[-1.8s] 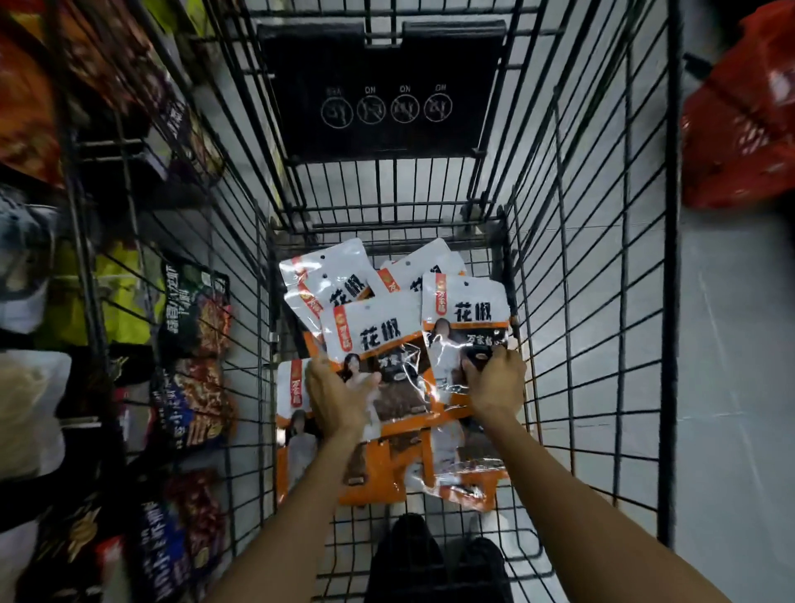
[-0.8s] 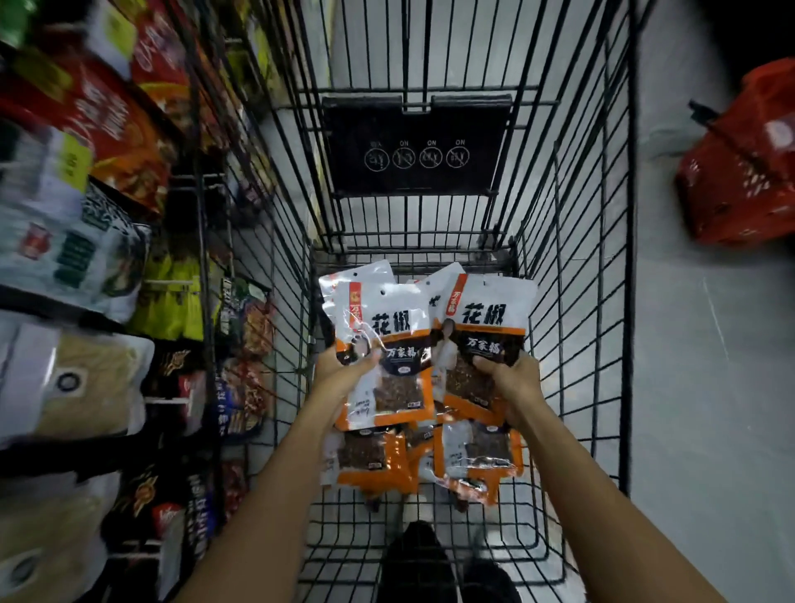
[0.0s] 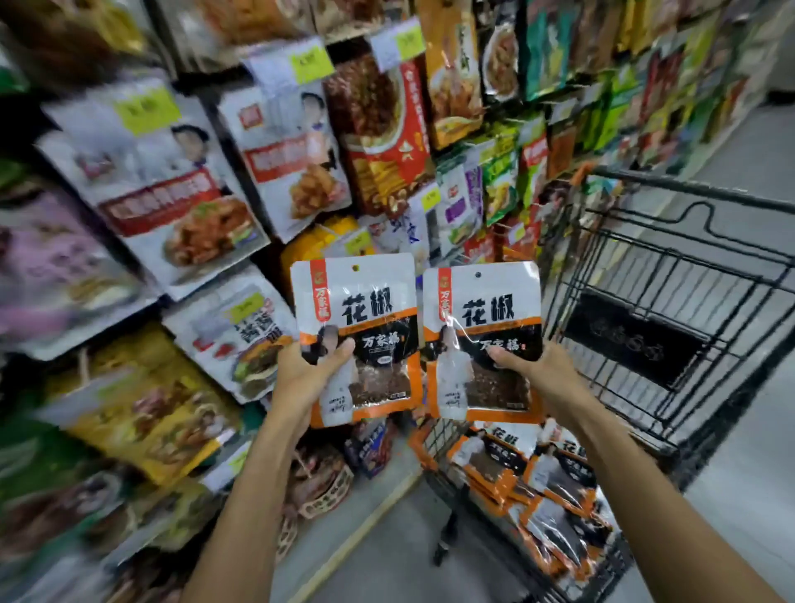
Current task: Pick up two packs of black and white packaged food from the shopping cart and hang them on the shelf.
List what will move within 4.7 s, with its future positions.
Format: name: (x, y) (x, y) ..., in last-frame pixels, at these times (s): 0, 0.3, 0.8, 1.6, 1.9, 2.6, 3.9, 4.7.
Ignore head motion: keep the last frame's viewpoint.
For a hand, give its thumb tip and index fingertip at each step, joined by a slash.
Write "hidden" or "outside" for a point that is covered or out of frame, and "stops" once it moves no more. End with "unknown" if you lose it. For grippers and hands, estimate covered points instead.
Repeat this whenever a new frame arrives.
black and white peppercorn packet: (484, 342) (254, 379) outside outside outside hidden hidden hidden
black and white peppercorn packet: (358, 338) outside hidden hidden hidden hidden hidden hidden
left hand: (354, 339)/(340, 338) (20, 472)/outside unknown
right hand: (487, 353)/(492, 353) (275, 381)/(284, 366) outside outside outside outside outside outside

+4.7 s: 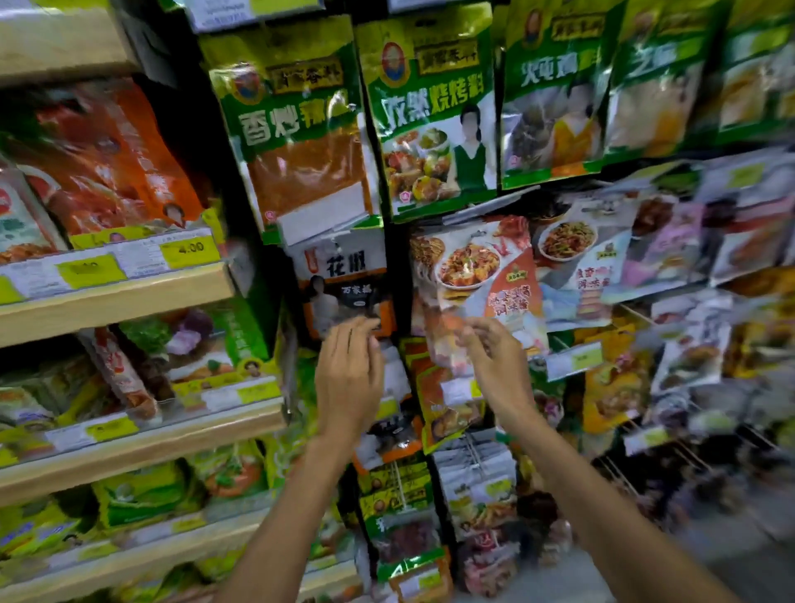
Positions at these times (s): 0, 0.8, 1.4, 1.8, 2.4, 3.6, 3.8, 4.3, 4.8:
black and white peppercorn packet: hidden outside outside outside outside outside outside outside (540, 313)
black and white peppercorn packet: hidden outside outside outside outside outside outside (791, 319) (427, 360)
left hand: (368, 334)/(373, 324) outside outside outside outside outside outside outside/(743, 343) (448, 377)/(378, 366)
right hand: (464, 326)/(458, 324) outside outside outside outside outside outside outside (573, 341)/(561, 343)

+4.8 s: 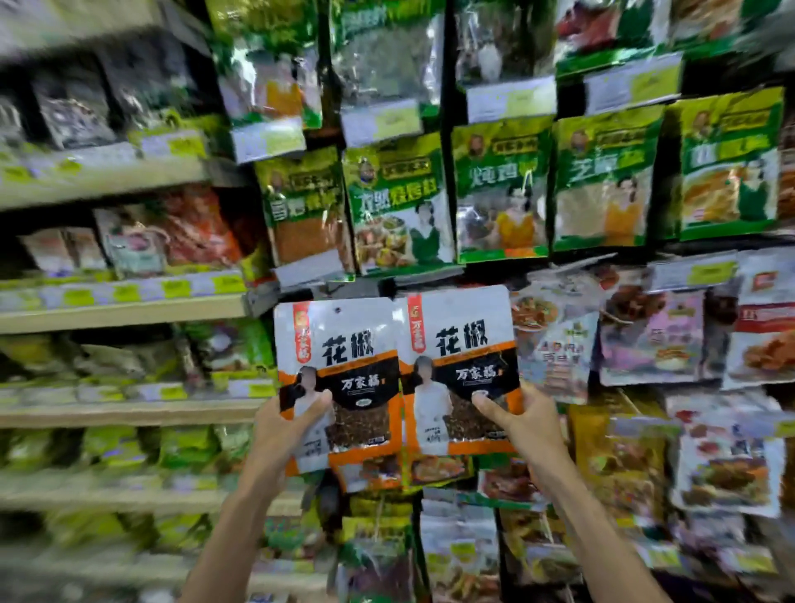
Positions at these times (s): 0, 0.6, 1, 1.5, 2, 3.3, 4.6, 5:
black and white peppercorn packet: (462, 370) (338, 348) (342, 350) (349, 340) (324, 295) hidden hidden hidden
black and white peppercorn packet: (339, 383) (230, 373) (224, 369) (260, 377) (318, 369) (353, 331) hidden hidden
left hand: (334, 394)/(317, 382) (223, 379)/(213, 377) (216, 379)/(208, 370) (251, 386)/(251, 381) (293, 363)/(295, 378) (237, 309)/(235, 292) outside outside
right hand: (472, 397)/(484, 402) (345, 359)/(357, 366) (347, 356)/(379, 346) (366, 363)/(375, 367) (339, 358)/(338, 357) (365, 321)/(384, 326) outside outside

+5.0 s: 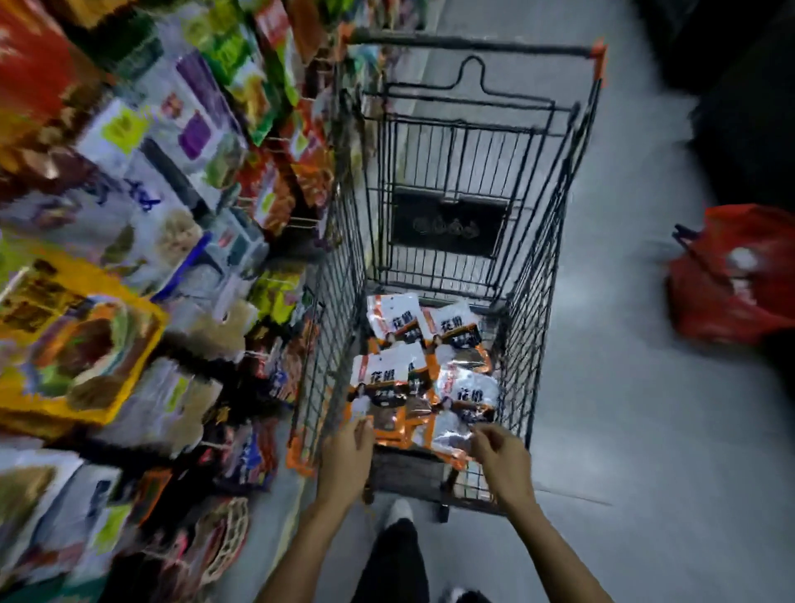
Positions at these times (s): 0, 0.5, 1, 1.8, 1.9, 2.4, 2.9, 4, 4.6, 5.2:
black and white peppercorn packet: (462, 410) (461, 407) (457, 412) (461, 412) (465, 404) (422, 350) outside hidden hidden hidden
black and white peppercorn packet: (379, 392) (381, 387) (391, 390) (392, 384) (387, 380) (301, 377) hidden hidden hidden hidden
left hand: (368, 422)/(371, 423) (372, 397)/(364, 396) (386, 398)/(368, 380) (390, 398)/(380, 387) (385, 391)/(376, 385) (300, 383)/(281, 374) unknown
right hand: (475, 436)/(466, 437) (474, 415)/(477, 419) (462, 417)/(484, 416) (457, 414)/(470, 414) (459, 405)/(469, 408) (429, 357)/(434, 354) outside unknown

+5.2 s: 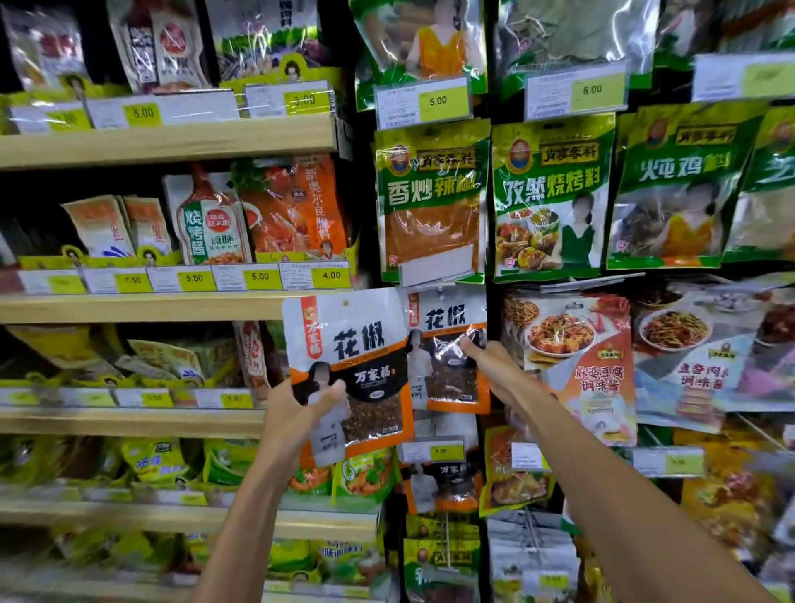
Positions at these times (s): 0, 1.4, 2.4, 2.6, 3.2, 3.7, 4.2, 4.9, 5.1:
black and white peppercorn packet: (349, 373) (448, 361) (442, 337) stops
left hand: (344, 381)/(328, 391) (342, 305)/(336, 289) (341, 306)/(337, 286) (400, 344)/(400, 324) outside outside outside outside outside
right hand: (457, 331)/(472, 338) (466, 349)/(464, 346) (466, 341)/(491, 339) (509, 379)/(510, 378) outside outside outside outside outside

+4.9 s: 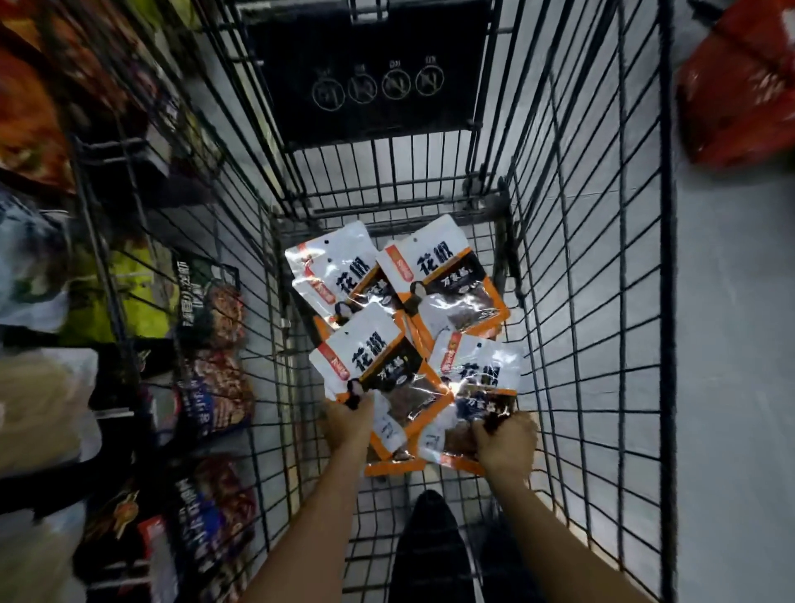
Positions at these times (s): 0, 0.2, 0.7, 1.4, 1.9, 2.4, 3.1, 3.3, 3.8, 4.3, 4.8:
black and white peppercorn packet: (470, 400) (470, 405) (480, 413) (508, 463) hidden hidden hidden hidden hidden hidden hidden
black and white peppercorn packet: (380, 377) (383, 373) (378, 368) (176, 572) hidden hidden hidden hidden hidden hidden hidden
left hand: (368, 388)/(353, 404) (366, 378)/(358, 393) (379, 386)/(366, 384) (125, 599)/(142, 584) unknown
right hand: (478, 419)/(502, 422) (473, 427)/(509, 427) (474, 434)/(495, 431) (537, 476)/(535, 458) unknown

